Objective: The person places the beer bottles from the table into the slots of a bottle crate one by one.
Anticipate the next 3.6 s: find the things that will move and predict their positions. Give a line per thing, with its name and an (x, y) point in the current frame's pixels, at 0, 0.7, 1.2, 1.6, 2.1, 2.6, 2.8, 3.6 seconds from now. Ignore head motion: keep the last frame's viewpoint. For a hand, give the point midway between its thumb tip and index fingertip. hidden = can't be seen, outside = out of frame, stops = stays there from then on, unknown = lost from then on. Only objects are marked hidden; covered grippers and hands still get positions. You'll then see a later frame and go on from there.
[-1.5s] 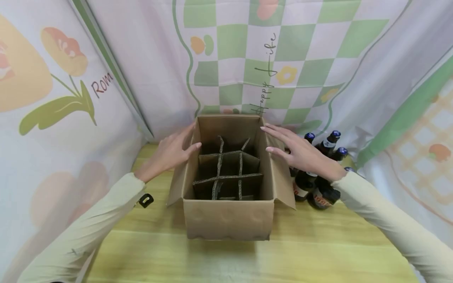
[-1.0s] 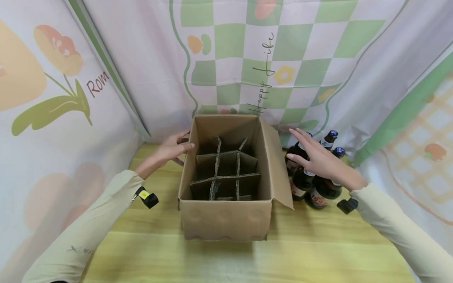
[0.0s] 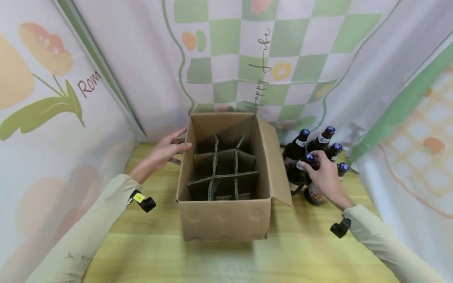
brown beer bottle with blue cap: (297, 175) (294, 170) (294, 169) (297, 169) (302, 165) (310, 153) (317, 147) (311, 113)
right hand: (314, 158) (307, 155) (308, 152) (314, 151) (331, 137) (347, 120) (356, 112) (351, 76)

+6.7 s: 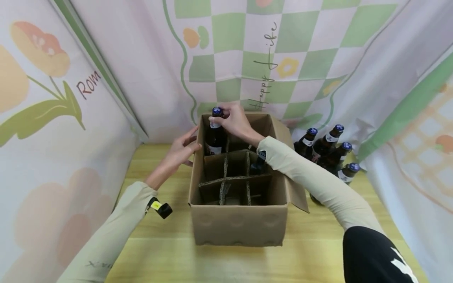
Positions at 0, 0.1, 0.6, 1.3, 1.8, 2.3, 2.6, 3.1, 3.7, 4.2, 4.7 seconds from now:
right hand: (220, 116) (220, 120) (222, 133) (223, 133) (233, 121) (250, 115) (260, 114) (277, 112) (295, 119) (303, 122) (307, 128)

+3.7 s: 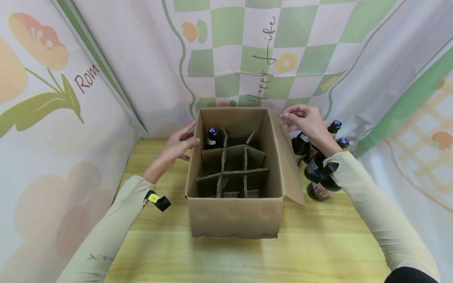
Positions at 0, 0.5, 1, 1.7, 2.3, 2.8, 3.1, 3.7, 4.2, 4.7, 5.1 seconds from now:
right hand: (293, 114) (301, 118) (305, 123) (316, 123) (316, 127) (313, 128) (312, 128) (313, 127) (321, 122) (319, 116) (320, 112)

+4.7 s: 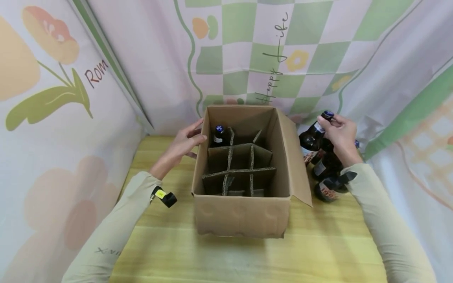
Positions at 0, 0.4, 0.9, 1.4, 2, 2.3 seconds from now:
brown beer bottle with blue cap: (311, 139) (313, 138) (320, 133) (327, 122) (324, 106) (318, 100)
right hand: (330, 116) (331, 112) (341, 103) (352, 90) (358, 69) (352, 61)

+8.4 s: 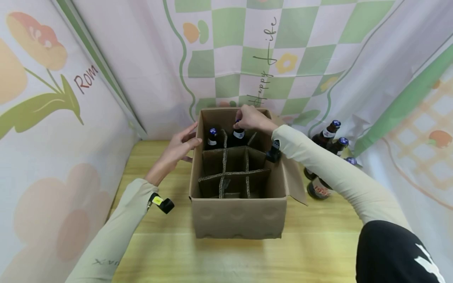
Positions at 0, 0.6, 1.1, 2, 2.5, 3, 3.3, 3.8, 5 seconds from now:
right hand: (244, 126) (245, 122) (248, 113) (273, 113) (291, 114) (310, 123) (320, 133) (332, 140) unknown

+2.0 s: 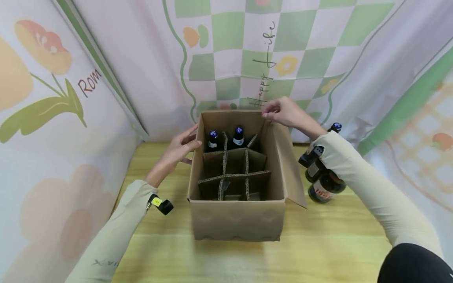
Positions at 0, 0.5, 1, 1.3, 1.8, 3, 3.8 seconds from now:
brown beer bottle with blue cap: (328, 186) (328, 186) (328, 186) (328, 186) (328, 186) hidden (312, 172)
right hand: (273, 115) (290, 116) (310, 126) (320, 136) (332, 142) unknown

